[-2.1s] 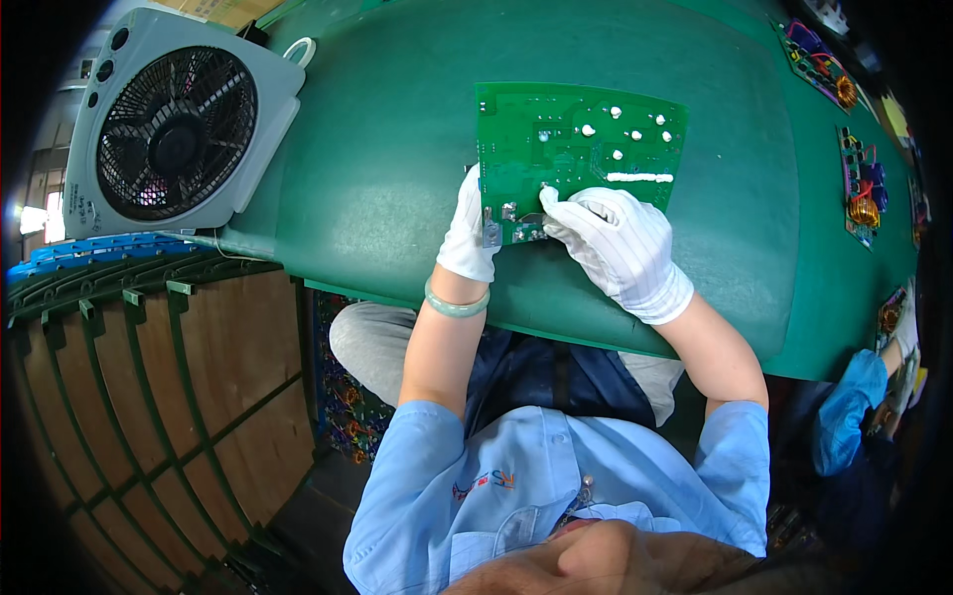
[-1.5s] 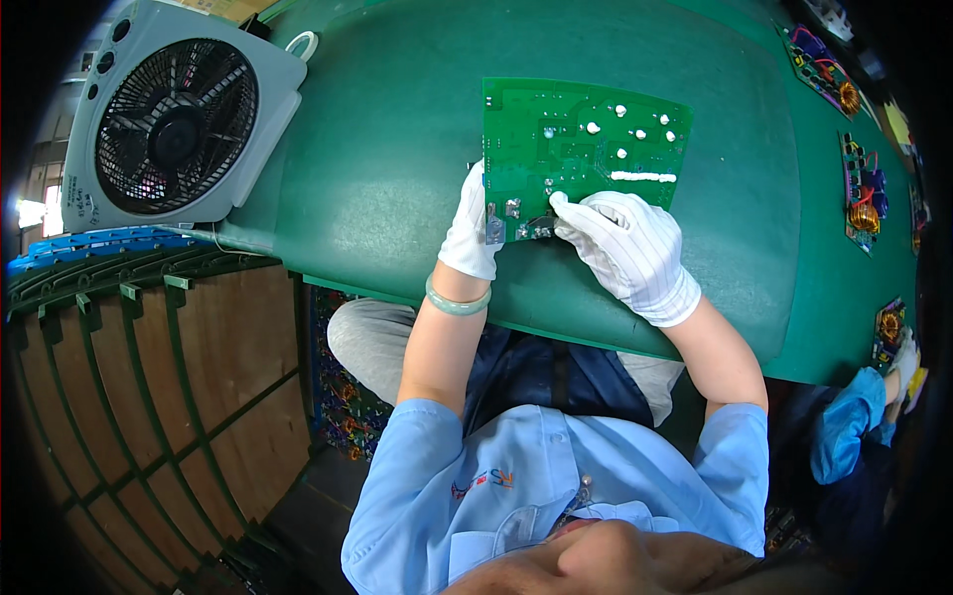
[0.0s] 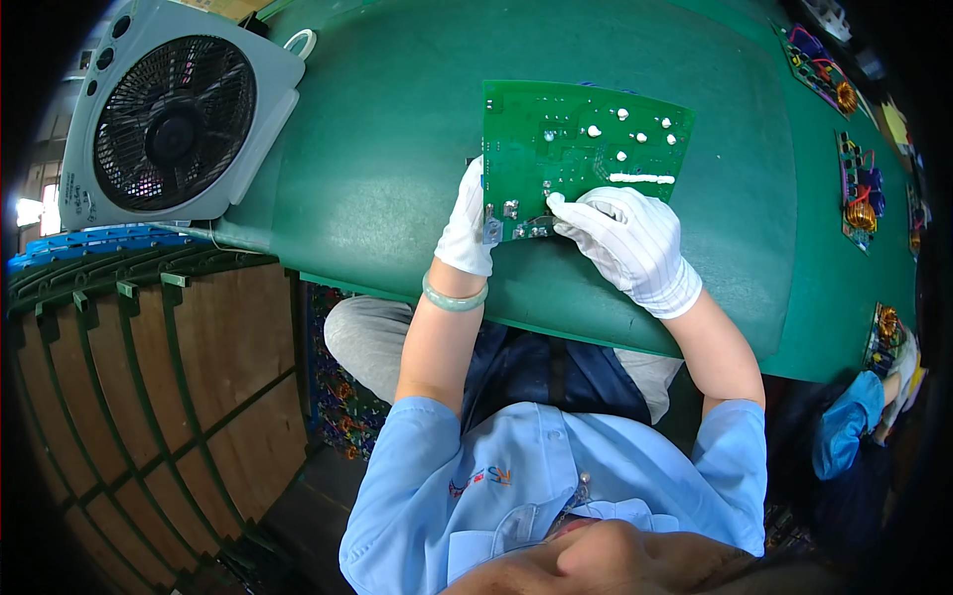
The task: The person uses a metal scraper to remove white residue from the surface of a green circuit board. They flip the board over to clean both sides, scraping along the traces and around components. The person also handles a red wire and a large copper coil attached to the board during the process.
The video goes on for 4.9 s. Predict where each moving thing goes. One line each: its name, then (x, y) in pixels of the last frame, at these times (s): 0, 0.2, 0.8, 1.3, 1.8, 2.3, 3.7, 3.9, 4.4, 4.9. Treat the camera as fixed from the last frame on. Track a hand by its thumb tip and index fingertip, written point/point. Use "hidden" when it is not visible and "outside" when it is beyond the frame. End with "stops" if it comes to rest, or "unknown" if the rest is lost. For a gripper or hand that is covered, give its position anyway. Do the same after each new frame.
green circuit board with copper coil: (584, 156) (585, 155) (564, 143) (440, 102) (409, 142) (317, 165) (433, 179) (433, 180) (426, 189) (422, 190)
metal scraper with taped handle: hidden hidden hidden (587, 216) (583, 286) (476, 173) (573, 187) (574, 187) (570, 194) (565, 192)
left hand: (495, 155)/(530, 147) (500, 153)/(529, 148) (480, 146)/(509, 136) (409, 154)/(429, 161) (346, 180)/(367, 162) (297, 224)/(300, 202) (378, 196)/(400, 172) (378, 197)/(399, 174) (373, 207)/(393, 185) (367, 220)/(387, 199)
right hand: (580, 234)/(557, 204) (581, 239)/(556, 209) (637, 208)/(632, 191) (585, 190)/(561, 187) (571, 262)/(552, 256) (461, 146)/(450, 151) (538, 197)/(525, 175) (536, 195)/(526, 176) (530, 210)/(517, 187) (529, 213)/(513, 193)

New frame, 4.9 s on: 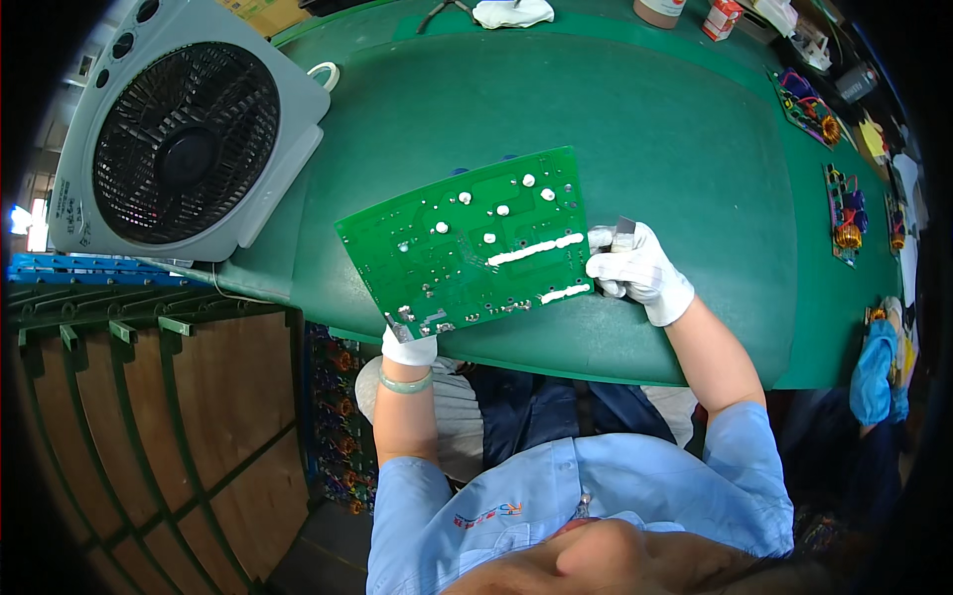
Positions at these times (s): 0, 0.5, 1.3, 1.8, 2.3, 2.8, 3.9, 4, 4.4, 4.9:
metal scraper with taped handle: (621, 247) (662, 194) (565, 225) (567, 218) (562, 213) (563, 214) (685, 175) (693, 173) (697, 159) (678, 181)
right hand: (590, 268)/(570, 248) (631, 188)/(621, 169) (566, 240)/(574, 210) (576, 228)/(581, 204) (579, 233)/(578, 204) (573, 237)/(577, 211) (659, 169)/(691, 210) (665, 168)/(693, 201) (676, 169)/(685, 151) (651, 182)/(650, 157)

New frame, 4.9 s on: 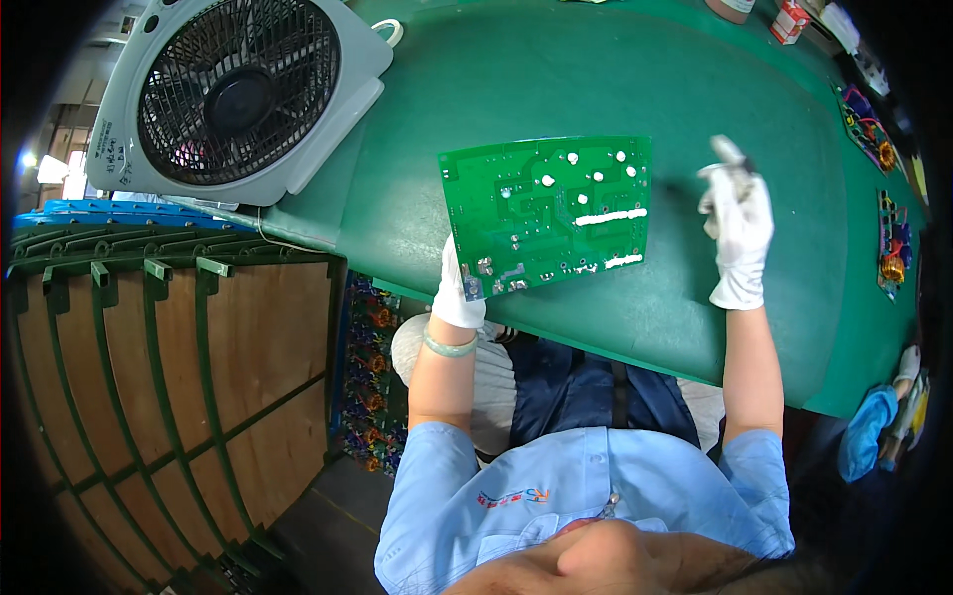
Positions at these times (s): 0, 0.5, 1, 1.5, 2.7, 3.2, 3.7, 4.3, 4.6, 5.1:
metal scraper with taped handle: (743, 176) (698, 194) (687, 194) (684, 196) (686, 193) (689, 200) (692, 208) (689, 214) (688, 211) (694, 196)
right hand: (717, 172)/(718, 147) (665, 198)/(658, 175) (657, 203)/(650, 186) (652, 204)/(647, 195) (655, 206)/(647, 198) unknown

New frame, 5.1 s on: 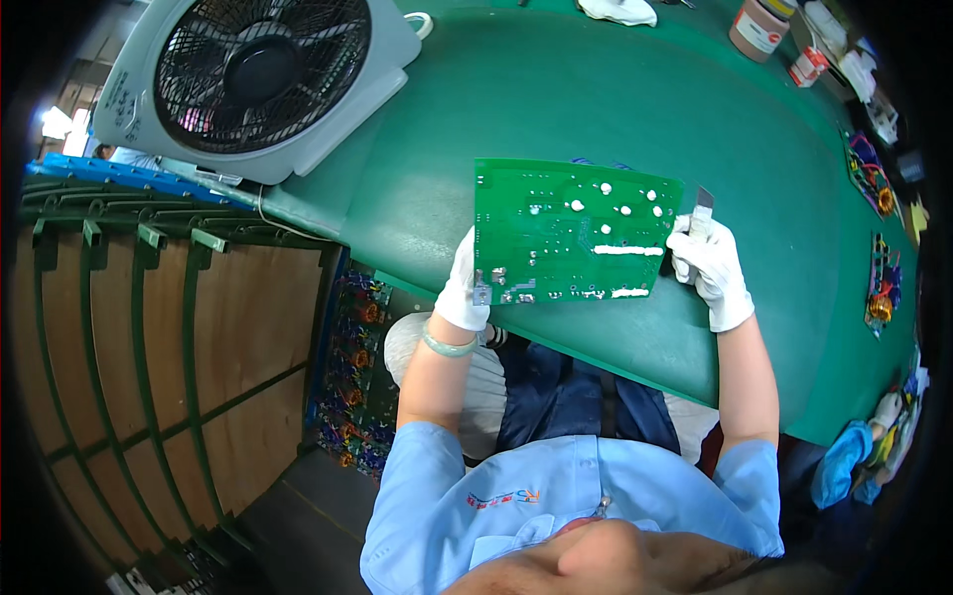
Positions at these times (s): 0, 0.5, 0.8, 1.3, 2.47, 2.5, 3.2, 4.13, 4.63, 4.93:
green circuit board with copper coil: (572, 232) (575, 236) (542, 233) (509, 216) (353, 331) (362, 343) (418, 396) (398, 402) hidden hidden
metal scraper with taped handle: (700, 222) (705, 212) (711, 212) (708, 207) (739, 183) (736, 178) (744, 156) (728, 188) (719, 205) (798, 436)
left hand: (509, 240)/(520, 225) (543, 278)/(527, 262) (535, 265)/(528, 247) (479, 234)/(459, 191) (378, 347)/(362, 355) (385, 356)/(371, 364) (432, 401)/(425, 410) (448, 387)/(451, 386) (355, 249)/(347, 227) (542, 223)/(514, 171)
right hand: (670, 237)/(667, 226) (679, 221)/(664, 198) (685, 218)/(668, 202) (683, 220)/(667, 202) (717, 183)/(708, 158) (716, 182)/(708, 157) (719, 157)/(717, 140) (660, 234)/(664, 211) (702, 202)/(695, 186) (792, 427)/(801, 408)

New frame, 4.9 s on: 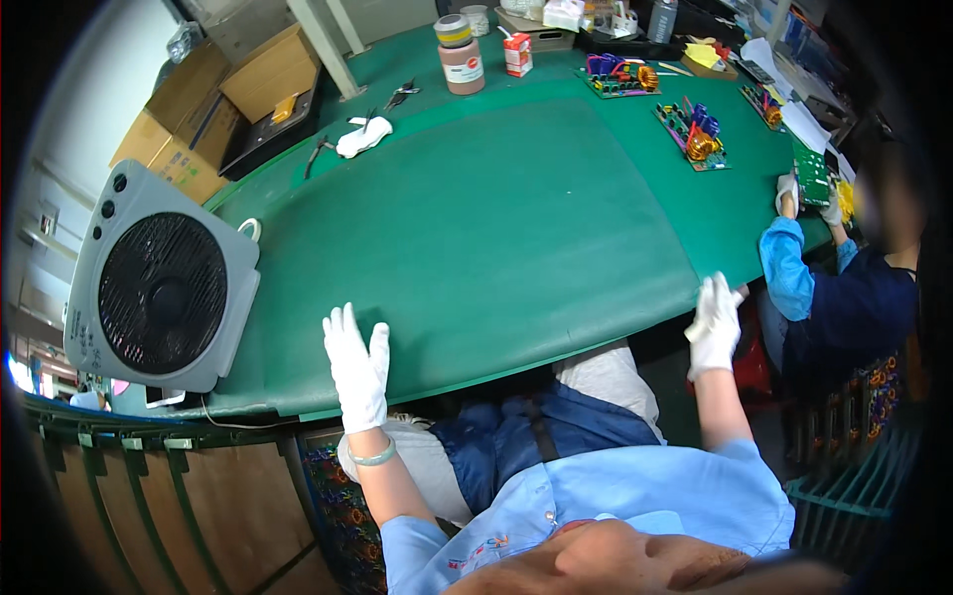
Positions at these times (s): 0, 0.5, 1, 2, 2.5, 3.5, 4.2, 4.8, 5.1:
metal scraper with taped handle: (733, 300) (733, 315) (714, 258) (652, 140) (372, 291) hidden (499, 219) stops
green circuit board with copper coil: (692, 134) (692, 134) (692, 134) (639, 161) (416, 314) (420, 298) (413, 281) (415, 291) (415, 293)
left hand: (381, 329)/(345, 308) (483, 232)/(443, 204) (711, 429)/(734, 398) (430, 316)/(387, 291) (317, 346)/(318, 328) (398, 303)/(397, 282) (428, 321)/(428, 298) (418, 333)/(425, 317) (417, 337)/(422, 325)
right hand: (719, 301)/(715, 282) (720, 306)/(714, 290) (757, 269)/(754, 250) (642, 167)/(640, 136) (380, 314)/(382, 286) (485, 262)/(482, 260) (494, 241)/(484, 253) stops

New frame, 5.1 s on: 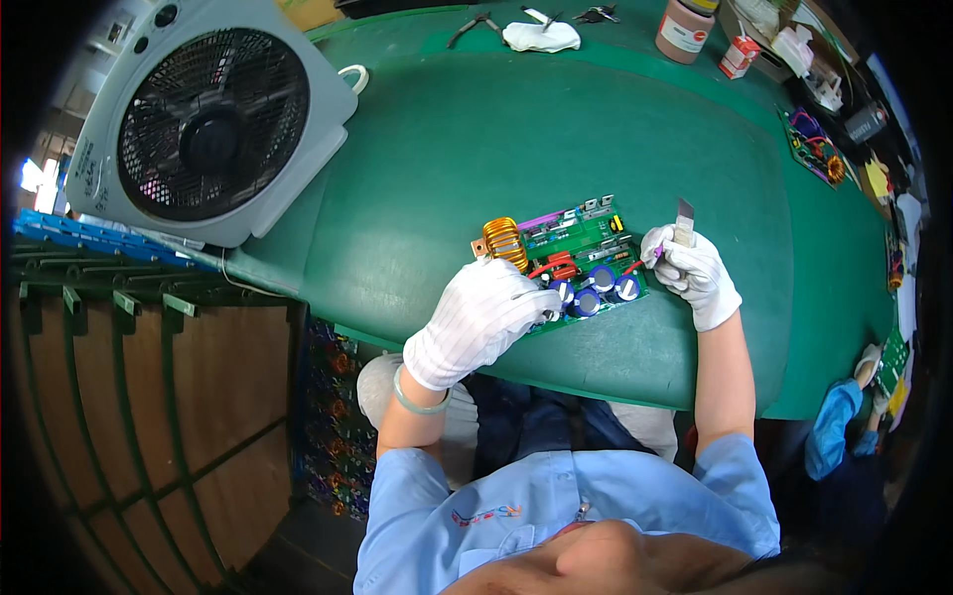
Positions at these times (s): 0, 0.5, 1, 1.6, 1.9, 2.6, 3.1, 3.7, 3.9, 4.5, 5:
metal scraper with taped handle: (683, 231) (674, 259) (656, 299) (668, 318) (668, 316) (665, 315) (668, 314) (685, 285) (712, 226) (677, 215) (676, 218)
green circuit board with copper coil: (560, 262) (558, 274) (559, 274) (577, 305) (576, 307) (573, 307) (575, 304) (558, 300) (563, 301) (571, 304) (577, 303)
left hand: (539, 315)/(554, 308) (602, 380)/(622, 340) (614, 383)/(631, 346) (615, 418)/(636, 384) (614, 418)/(636, 385) (454, 231)/(459, 202) (457, 248)/(460, 217) (487, 277)/(507, 251) (495, 279)/(517, 255) (491, 276)/(511, 256) (534, 321)/(528, 253)
right hand: (669, 249)/(649, 249) (643, 285)/(631, 259) (623, 325)/(626, 273) (641, 348)/(627, 296) (642, 349)/(626, 296) (637, 356)/(627, 293) (639, 357)/(627, 293) (664, 317)/(650, 254) (675, 238)/(670, 215) (653, 220)/(645, 213) (651, 225)/(643, 218)

